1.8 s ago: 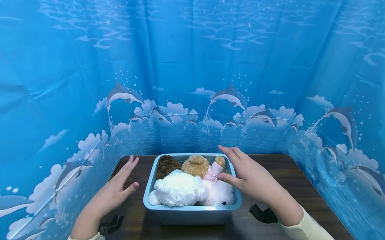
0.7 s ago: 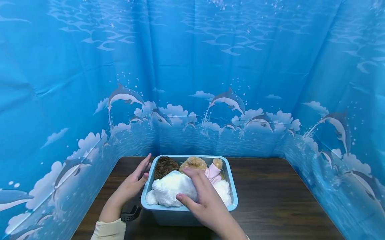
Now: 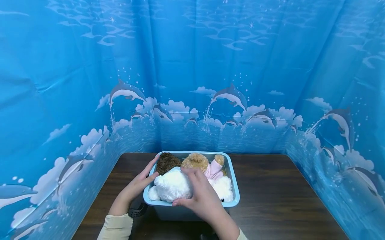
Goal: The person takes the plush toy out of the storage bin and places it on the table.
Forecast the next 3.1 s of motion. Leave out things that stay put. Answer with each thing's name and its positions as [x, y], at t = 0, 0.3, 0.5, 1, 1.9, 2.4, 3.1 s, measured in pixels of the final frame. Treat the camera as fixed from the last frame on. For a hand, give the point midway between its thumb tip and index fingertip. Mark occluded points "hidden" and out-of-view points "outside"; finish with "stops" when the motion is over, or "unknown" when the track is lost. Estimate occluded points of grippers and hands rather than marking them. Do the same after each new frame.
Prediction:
right hand: [172, 185] [174, 184] [175, 185] [177, 184] [182, 177] [185, 174] [185, 181]

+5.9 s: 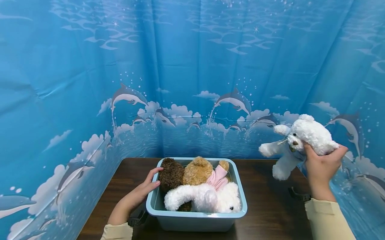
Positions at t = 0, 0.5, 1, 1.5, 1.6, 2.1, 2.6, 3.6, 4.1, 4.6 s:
white teddy bear in blue shirt: [297, 145] [300, 156] [301, 161] [302, 165] [302, 165] [299, 167] stops
right hand: [316, 140] [316, 147] [315, 152] [306, 165] [305, 169] [306, 173] [297, 155] [219, 170] [218, 199] [219, 199]

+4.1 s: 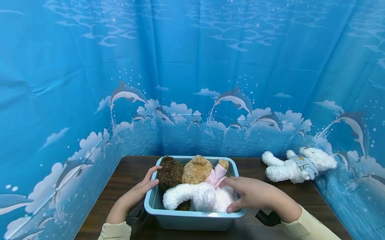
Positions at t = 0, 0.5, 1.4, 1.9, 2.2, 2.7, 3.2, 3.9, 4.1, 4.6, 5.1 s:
pinkish-white plush animal: [206, 197] [206, 197] [205, 196] [206, 194] [205, 194] [202, 196] [201, 195] [207, 195] [220, 190] hidden hidden
right hand: [218, 199] [218, 199] [218, 191] [212, 180] [213, 179] [210, 194] [207, 196] [223, 200] [241, 198] unknown

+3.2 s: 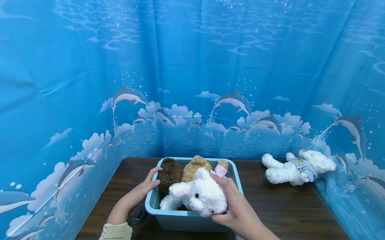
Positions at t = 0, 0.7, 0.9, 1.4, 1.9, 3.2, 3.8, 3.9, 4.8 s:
pinkish-white plush animal: [200, 195] [206, 195] [218, 190] hidden hidden [316, 168] [323, 178] [324, 180] [322, 190]
right hand: [207, 196] [222, 199] [239, 197] unknown

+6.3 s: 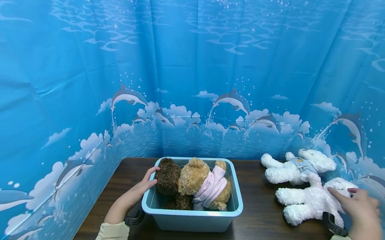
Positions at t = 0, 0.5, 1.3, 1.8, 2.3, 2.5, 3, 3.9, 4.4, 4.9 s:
right hand: [342, 193] [339, 189] [312, 165] [239, 165] [201, 157] [187, 159] [175, 164] [186, 182] [188, 178] [196, 173]

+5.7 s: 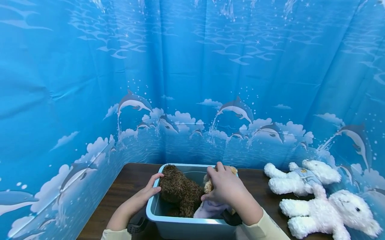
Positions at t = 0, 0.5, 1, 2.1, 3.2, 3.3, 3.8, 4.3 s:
tan teddy bear in pink shirt: [215, 195] [217, 192] [222, 184] [269, 167] [272, 171] [270, 171] [259, 175] [256, 176]
right hand: [200, 189] [208, 184] [213, 177] [276, 171] [275, 169] [272, 169] [259, 170] [261, 169]

